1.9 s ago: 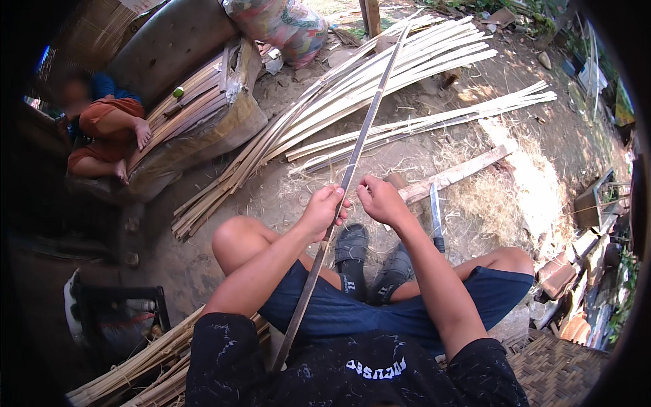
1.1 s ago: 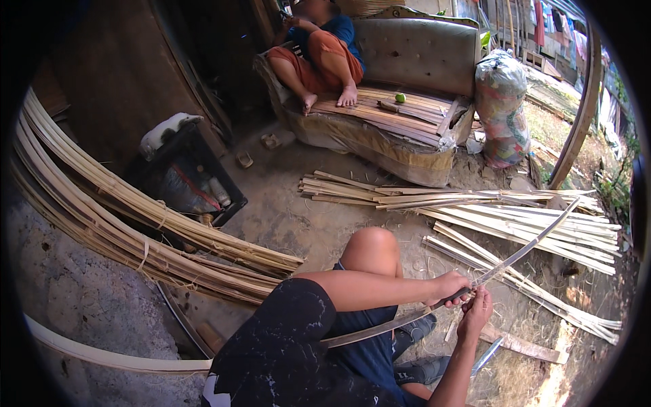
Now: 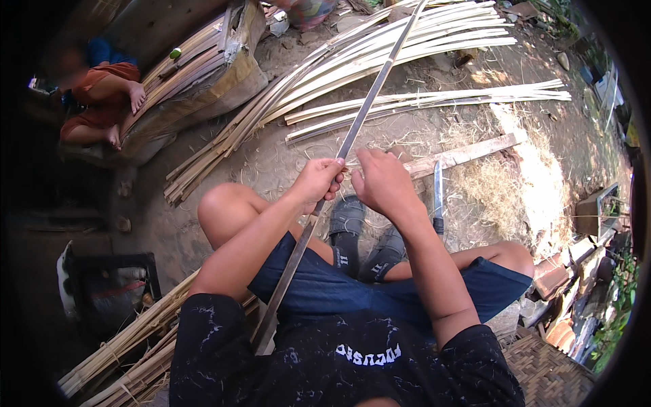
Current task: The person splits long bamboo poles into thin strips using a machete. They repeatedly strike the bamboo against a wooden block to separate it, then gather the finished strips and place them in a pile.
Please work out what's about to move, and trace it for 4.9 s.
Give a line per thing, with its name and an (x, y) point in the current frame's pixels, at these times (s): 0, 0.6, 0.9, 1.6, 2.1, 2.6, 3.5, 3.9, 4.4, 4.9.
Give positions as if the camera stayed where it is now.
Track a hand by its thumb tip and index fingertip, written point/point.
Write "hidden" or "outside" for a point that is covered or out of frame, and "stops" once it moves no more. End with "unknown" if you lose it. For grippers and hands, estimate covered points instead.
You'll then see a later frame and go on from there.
long dark bamboo strip: (343, 155) (340, 161) (339, 160) (338, 159) (339, 161) (351, 137) (340, 153) (344, 145) stops
left hand: (343, 161)/(345, 174) (340, 161)/(343, 174) (339, 163)/(341, 177) (334, 161)/(338, 175) (337, 165)/(337, 170) (364, 119)/(354, 110) (362, 121)/(356, 118) (369, 108)/(360, 103) (371, 102)/(357, 101) (374, 92)/(366, 93)
right hand: (360, 168)/(368, 154) (351, 169)/(353, 179) (356, 161)/(359, 167) (338, 174)/(332, 181) (339, 180)/(338, 189) (332, 175)/(337, 175) (348, 157)/(348, 158) stops

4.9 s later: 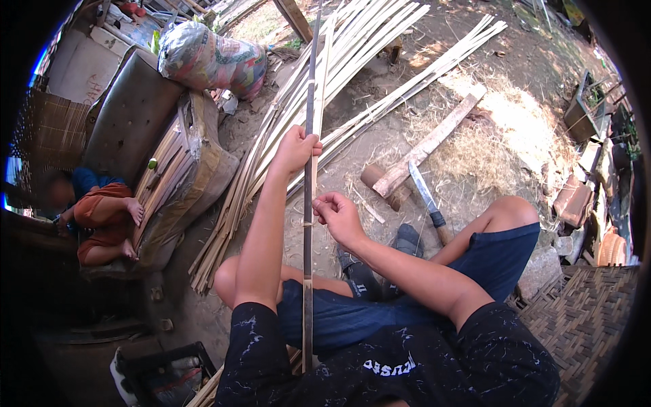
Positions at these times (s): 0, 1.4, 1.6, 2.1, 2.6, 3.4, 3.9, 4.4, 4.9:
long dark bamboo strip: (308, 191) (321, 188) (318, 191) (320, 185) (321, 186) (326, 175) stops
left hand: (315, 135)/(310, 139) (306, 179)/(312, 162) (312, 193)/(317, 175) (314, 183)/(317, 172) (316, 191)/(319, 179) (305, 189)/(307, 190) (319, 186)/(328, 191) (308, 189)/(317, 197) (308, 185)/(317, 189)
right hand: (316, 202)/(315, 203) (310, 198)/(324, 200) (311, 200)/(324, 200) (314, 193)/(324, 192) (319, 191)/(319, 189) (327, 176)/(328, 182) stops

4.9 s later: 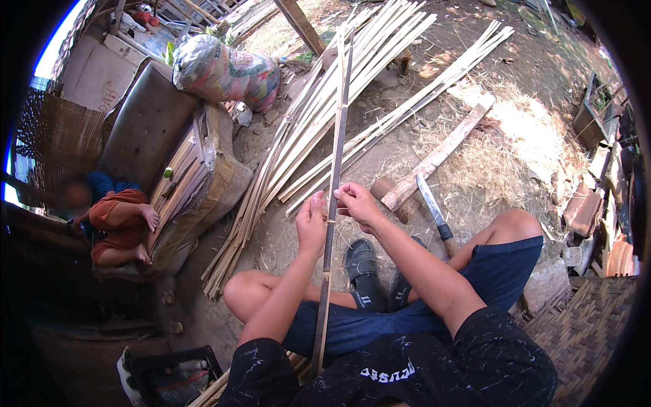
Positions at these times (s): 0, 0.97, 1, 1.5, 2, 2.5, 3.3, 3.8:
long dark bamboo strip: (335, 189) (298, 180) (288, 177) (222, 134) (253, 161) hidden hidden hidden
machete with dark handle: (435, 212) (435, 212) (435, 212) (435, 212) (435, 212) (432, 208) (505, 202) (457, 196)
long pale bamboo strip: hidden hidden hidden (386, 115) (386, 115) (396, 117) (432, 104) (458, 117)
left hand: (315, 199)/(324, 202) (312, 268)/(298, 250) (302, 268)/(291, 251) (224, 144)/(227, 152) (239, 159)/(233, 156) (331, 191)/(325, 183) (353, 202)/(345, 200) (358, 223)/(354, 225)
right hand: (334, 191)/(336, 196) (292, 123)/(297, 131) (282, 110)/(287, 119) (348, 144)/(349, 126) (506, 263)/(508, 255) (447, 245)/(458, 233) (498, 220)/(507, 216) (450, 223)/(458, 216)

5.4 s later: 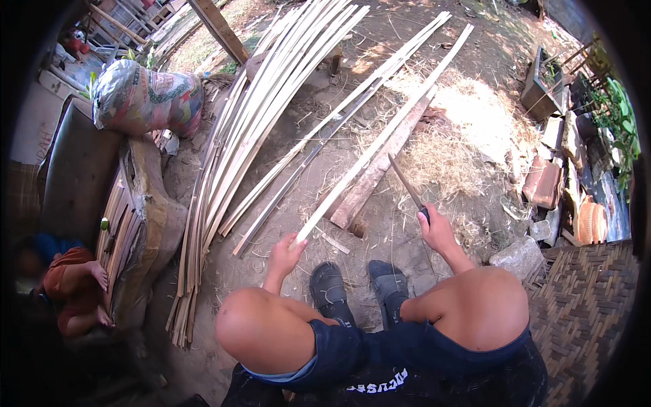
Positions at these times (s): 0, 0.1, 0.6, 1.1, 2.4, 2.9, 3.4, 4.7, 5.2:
machete with dark handle: (414, 195) (411, 197) (419, 202) (356, 220) (319, 182) (321, 175) (327, 206) (385, 174) (425, 141)
long pale bamboo strip: (391, 127) (390, 124) (339, 130) stops
long pale bamboo strip: hidden hidden (315, 67) (421, 122) (406, 139) (404, 133) (400, 137) (401, 148) (379, 157)
left hand: (306, 240)/(301, 240) (299, 234)/(292, 229) (244, 160)/(235, 157) (368, 175)/(362, 177) (403, 151)/(393, 154) (398, 150)/(398, 152) (379, 161)/(379, 159) (317, 252)/(320, 265) (290, 264)/(293, 276)
right hand: (422, 214)/(426, 203) (418, 218)/(422, 207) (406, 230)/(411, 220) (373, 259)/(367, 252) (372, 248)/(369, 249) (384, 223)/(383, 226) (380, 245)/(381, 240) (411, 197)/(414, 186) (435, 167)/(439, 167)

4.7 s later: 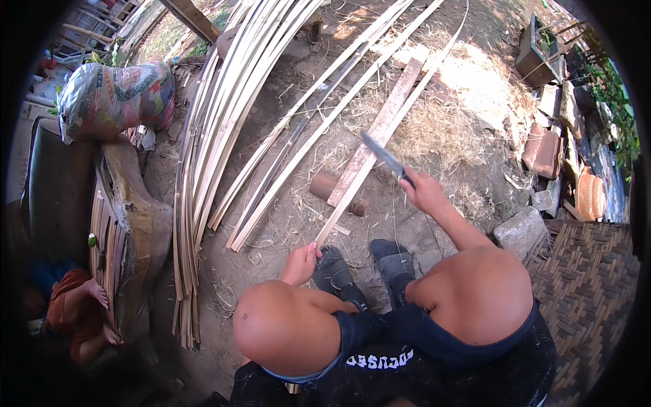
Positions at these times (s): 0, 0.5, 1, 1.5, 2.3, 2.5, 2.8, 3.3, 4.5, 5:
machete with dark handle: (392, 163) (434, 121) (356, 205) (415, 138) (442, 119) (346, 227) (345, 224) (387, 159) (387, 167) (381, 164)
long pale bamboo strip: (395, 122) (370, 132) (384, 123) (370, 147) (362, 139) (372, 148) (358, 165) (346, 182) (331, 206) (344, 183)
left hand: (314, 243)/(318, 256) (287, 259)/(292, 271) (300, 241)/(304, 253) (281, 275)/(282, 279) (287, 260)/(292, 274) (294, 254)/(299, 271) (294, 263)/(296, 277) (292, 260)/(294, 271) (257, 242)/(263, 240) (307, 237)/(302, 242)
right hand: (409, 175)/(411, 162) (432, 141)/(436, 140) (390, 204)/(389, 188) (415, 165)/(419, 157) (443, 140)/(446, 137) (381, 222)/(378, 206) (389, 202)/(388, 189) (406, 167)/(409, 157) (398, 185)/(401, 172) (407, 186)/(409, 173)

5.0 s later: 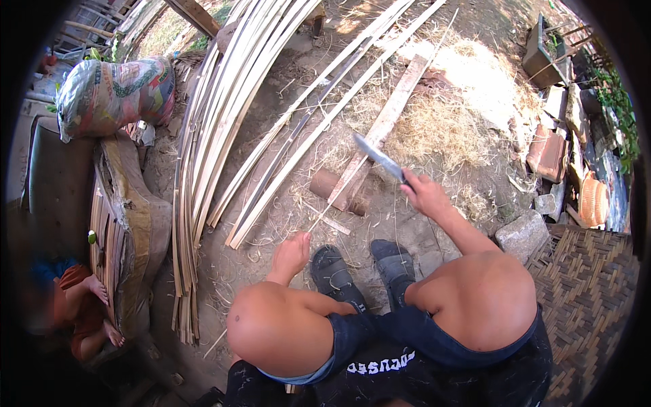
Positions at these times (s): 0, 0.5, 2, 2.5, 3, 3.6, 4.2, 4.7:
machete with dark handle: (387, 163) (401, 145) (361, 199) (402, 143) (404, 152) (350, 208) (417, 141) (371, 184)
long pale bamboo strip: (348, 180) (345, 182) (324, 213) (319, 220) (320, 224) (316, 217) (303, 232) (307, 229)
left hand: (309, 234)/(304, 240) (296, 249)/(296, 261) (294, 253)/(295, 266) (281, 268)/(282, 279) (296, 255)/(294, 258) (312, 226)/(312, 236) (271, 266)/(273, 277) (299, 240)/(301, 253)
right hand: (413, 186)/(415, 173) (401, 175)/(403, 165) (396, 198)/(396, 184) (409, 166)/(412, 154) (416, 175)/(419, 163) (398, 189)/(400, 178) (419, 165)/(422, 156) (394, 205)/(394, 190)

